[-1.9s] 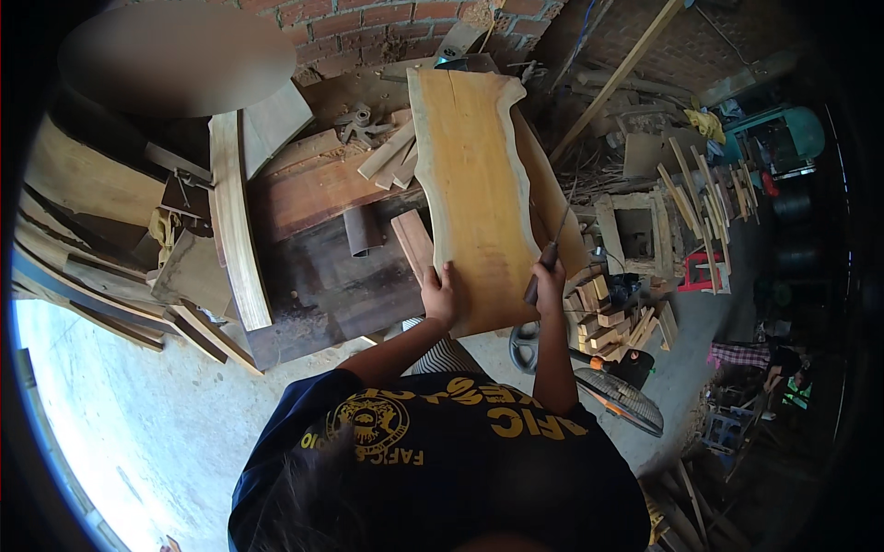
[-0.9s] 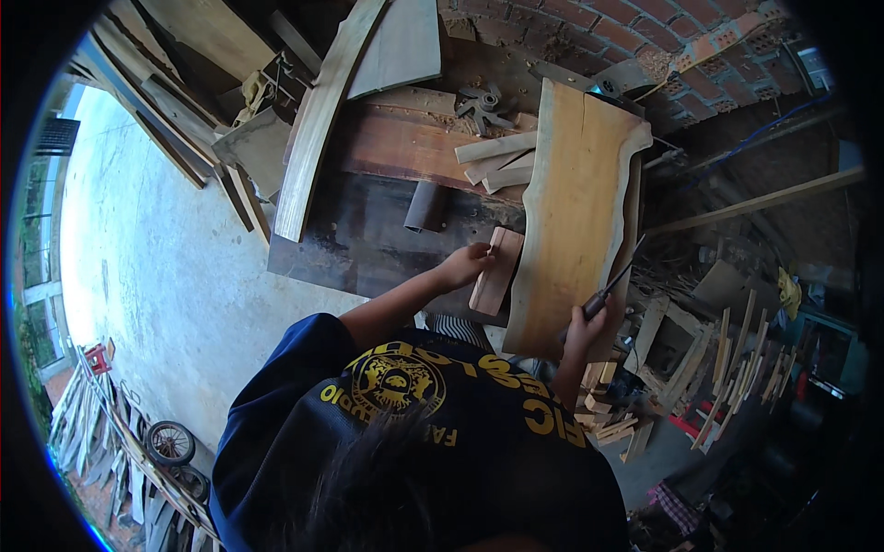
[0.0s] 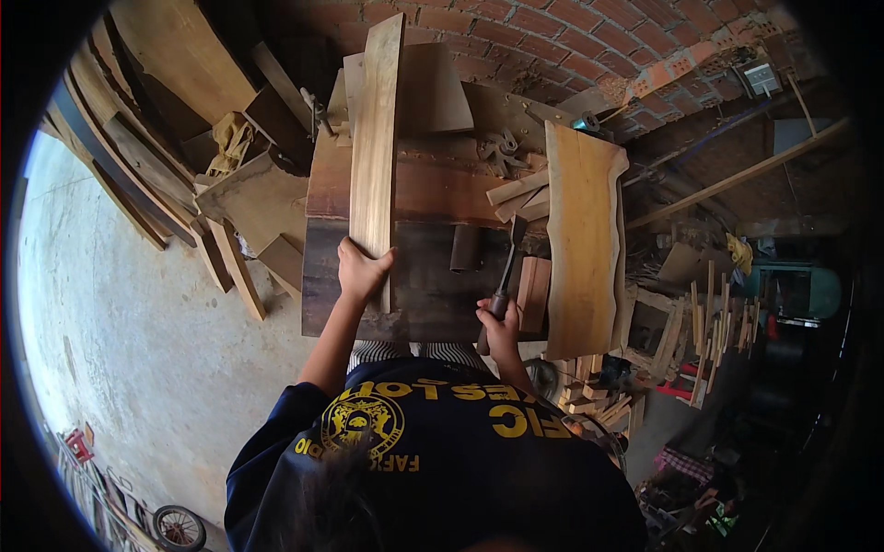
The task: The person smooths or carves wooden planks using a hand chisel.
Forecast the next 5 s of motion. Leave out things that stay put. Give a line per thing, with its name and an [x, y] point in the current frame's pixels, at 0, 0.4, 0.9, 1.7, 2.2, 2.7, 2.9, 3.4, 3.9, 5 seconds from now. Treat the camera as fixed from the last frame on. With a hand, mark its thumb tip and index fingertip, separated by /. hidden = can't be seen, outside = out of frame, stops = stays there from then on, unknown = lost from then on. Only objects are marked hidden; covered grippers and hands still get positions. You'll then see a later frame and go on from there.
wide-blade chisel with dark handle: [503, 287] [547, 344] [579, 375] [593, 381] [589, 407] [602, 376] [594, 381] [591, 318] [574, 309] hidden
long narrow pale plank: [374, 159] [527, 221] [569, 240] [586, 197] stops
square gray-brown board: [421, 90] [421, 90] [421, 90] [399, 93] [467, 130] [597, 272] [595, 285] stops
long flat brown plank: [283, 265] [283, 265] [283, 265] [283, 265] [283, 265] [283, 265] [283, 265] [283, 265] [283, 265] [303, 289]
left hand: [394, 252]/[351, 242] [520, 330]/[476, 298] [564, 352]/[527, 329] [372, 122]/[374, 123] [412, 169]/[412, 163] [561, 279]/[563, 271] [564, 279]/[563, 262] [530, 292]/[534, 281] [305, 317]/[306, 308] [292, 275]/[290, 269]
right hand: [480, 311]/[489, 300] [509, 368]/[526, 343] [545, 388]/[561, 376] [584, 373]/[589, 371] [579, 400]/[584, 396] [578, 375]/[589, 372] [565, 387]/[578, 380] [563, 341]/[578, 326] [555, 336]/[575, 322] [496, 438]/[508, 423]

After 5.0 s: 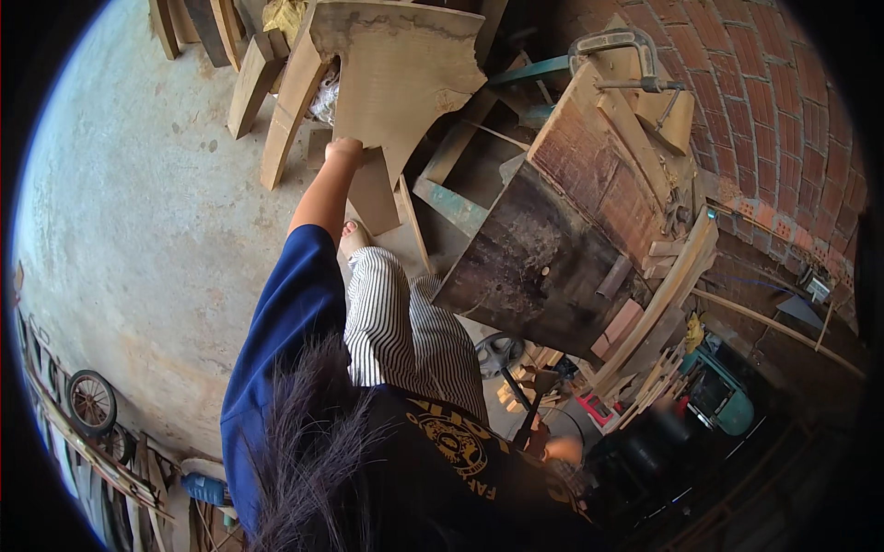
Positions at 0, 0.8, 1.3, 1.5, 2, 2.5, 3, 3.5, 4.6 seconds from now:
wide-blade chisel with dark handle: hidden [520, 373] [517, 354] [525, 354] [531, 361] [533, 354] [511, 381] [525, 406] [567, 315]
long flat brown plank: [362, 186] [352, 448] [544, 463] [607, 366] [628, 374] [675, 424] [646, 414] [566, 305] [554, 280]
left hand: [355, 163]/[352, 153] [275, 525]/[260, 504] outside [489, 534]/[480, 494] [521, 491]/[504, 472] [621, 472]/[609, 431] [599, 436]/[585, 415] [503, 360]/[498, 351] [486, 363]/[470, 347]
right hand: [525, 429]/[540, 419] [508, 388]/[516, 388] [513, 368]/[515, 367] [516, 369]/[517, 369] [519, 379]/[525, 377] [524, 363]/[530, 360] [500, 388]/[504, 386] [503, 427]/[511, 419] [548, 338]/[565, 315]

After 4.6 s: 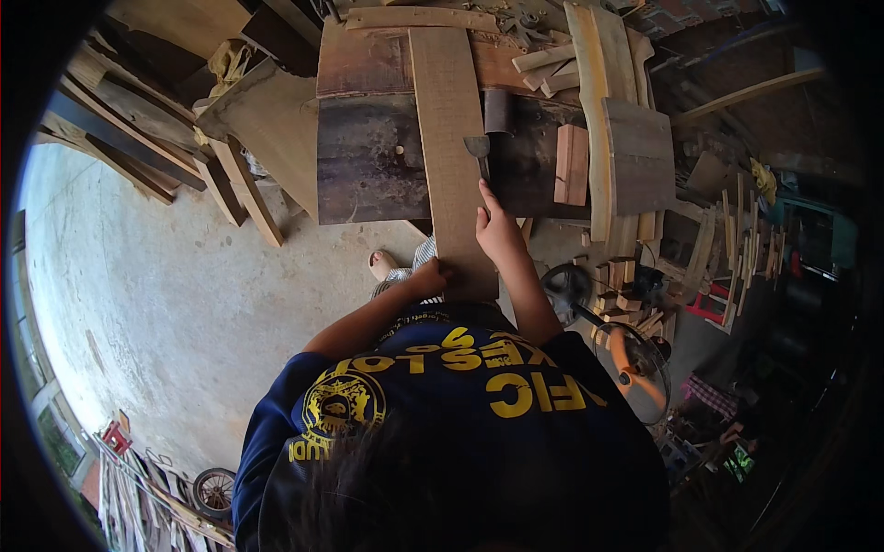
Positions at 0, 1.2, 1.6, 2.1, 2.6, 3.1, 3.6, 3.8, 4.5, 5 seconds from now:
wide-blade chisel with dark handle: [485, 179] [489, 207] [496, 170] [493, 206] [505, 179] [490, 237] [479, 157] [479, 99] [472, 96] [467, 77]
left hand: [455, 274]/[441, 269] [455, 276]/[443, 267] [457, 275]/[446, 266] [460, 277]/[449, 268] [461, 275]/[451, 268] [450, 274]/[443, 265] [324, 177]/[306, 180] [330, 170]/[315, 171] [330, 170]/[325, 179] [332, 170]/[326, 177]
right hand: [482, 212]/[484, 182] [489, 238]/[492, 213] [492, 199]/[496, 175] [488, 234]/[493, 207] [499, 203]/[502, 182] [488, 277]/[495, 242] [479, 195]/[483, 165] [475, 128]/[478, 103] [473, 124]/[476, 110] [467, 102]/[471, 89]

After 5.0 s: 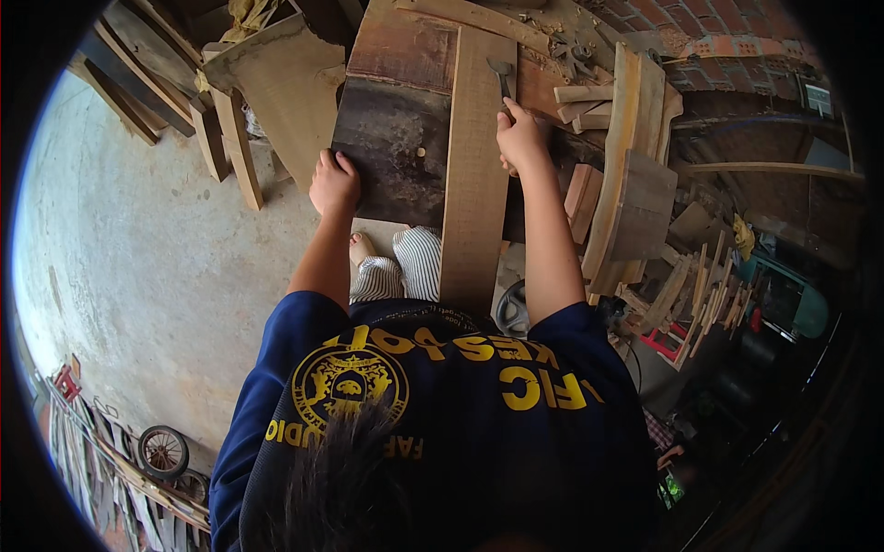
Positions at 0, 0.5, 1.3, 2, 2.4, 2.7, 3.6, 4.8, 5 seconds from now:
wide-blade chisel with dark handle: [506, 94] [487, 273] [470, 193] [467, 178] [468, 183] [470, 140] [464, 160] [471, 83] [481, 97]
left hand: [340, 154]/[330, 159] [341, 152]/[331, 157] [341, 155]/[331, 159] [343, 155]/[332, 159] [342, 155]/[332, 159] [343, 154]/[333, 159] [342, 154]/[332, 157] [421, 505]/[449, 511] [320, 227]/[308, 171]
right hand: [500, 120]/[505, 106] [493, 307]/[494, 281] [465, 233]/[471, 210] [459, 215]/[465, 190] [464, 217]/[470, 193] [466, 172]/[471, 151] [459, 187]/[462, 166] [464, 105]/[467, 87] [470, 115]/[472, 99]

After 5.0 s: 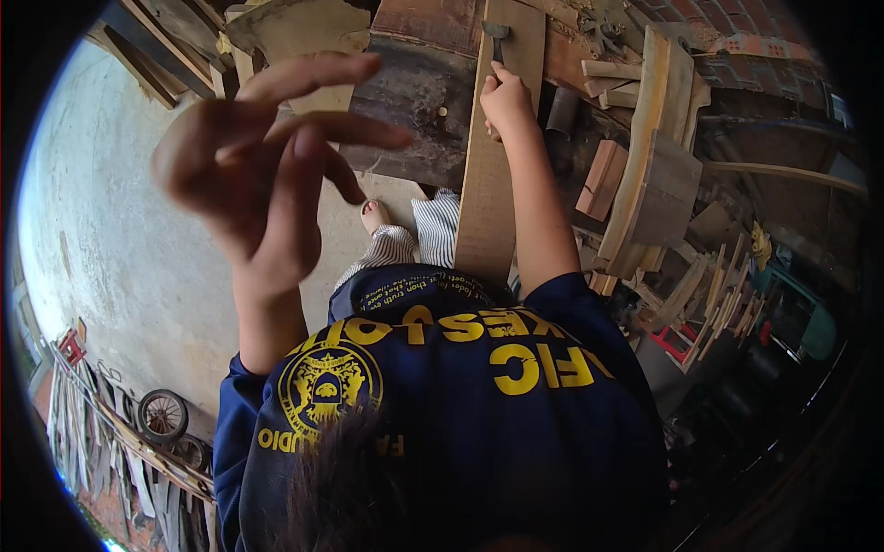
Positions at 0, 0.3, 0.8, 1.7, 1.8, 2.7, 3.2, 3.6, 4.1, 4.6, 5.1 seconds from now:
wide-blade chisel with dark handle: [497, 58] [490, 19] [497, 28] [511, 200] [510, 228] [490, 221] [495, 162] [501, 145] [505, 87] [508, 44] [509, 67]
left hand: [308, 145]/[296, 78] [333, 130]/[323, 135] [325, 133]/[327, 142] [325, 131]/[325, 138] [325, 131]/[325, 137] [512, 255]/[507, 247] [514, 192]/[503, 194] [524, 167]/[510, 172] [528, 105]/[512, 115] [533, 55]/[517, 66] [529, 78]/[518, 93]
right hand: [485, 75]/[487, 60] [483, 42]/[484, 31] [492, 56]/[493, 44] [514, 232]/[524, 208] [512, 262]/[521, 236] [489, 271]/[498, 247] [488, 218]/[500, 195] [501, 199]/[508, 179] [502, 136]/[513, 113] [509, 82]/[516, 69] [514, 108]/[520, 87]

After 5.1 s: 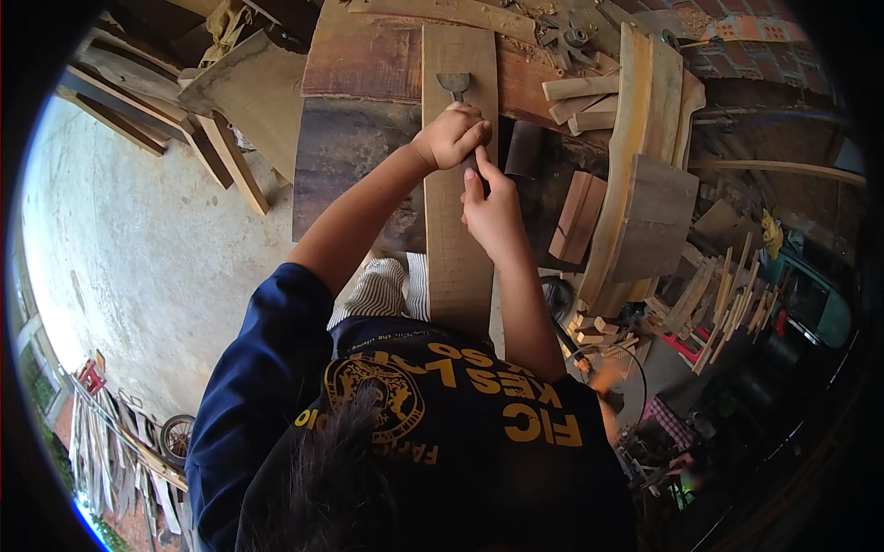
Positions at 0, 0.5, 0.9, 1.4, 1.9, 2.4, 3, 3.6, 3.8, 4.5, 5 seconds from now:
wide-blade chisel with dark handle: [463, 116] [461, 64] [491, 239] [486, 221] [485, 258] [485, 112] [487, 118] [481, 88] [488, 67] [564, 287] [576, 305]
long flat brown plank: [454, 175] [454, 175] [454, 175] [454, 175] [454, 175] [454, 175] [454, 175] [454, 175] [463, 174] [470, 140] [526, 425]
left hand: [486, 126]/[479, 142] [486, 69]/[474, 85] [515, 269]/[503, 266] [511, 252]/[497, 253] [512, 285]/[495, 284] [517, 134]/[499, 143] [514, 134]/[501, 145] [486, 100]/[485, 95] [452, 138]/[429, 121] [441, 110]/[450, 108] outside
right hand: [467, 168]/[476, 139] [464, 108]/[472, 85] [496, 304]/[505, 276] [490, 284]/[498, 258] [491, 318]/[496, 294] [493, 169]/[501, 149] [494, 171]/[501, 150] [480, 132]/[488, 111] [490, 105]/[497, 85] [554, 321]/[544, 313] [558, 345]/[545, 336]

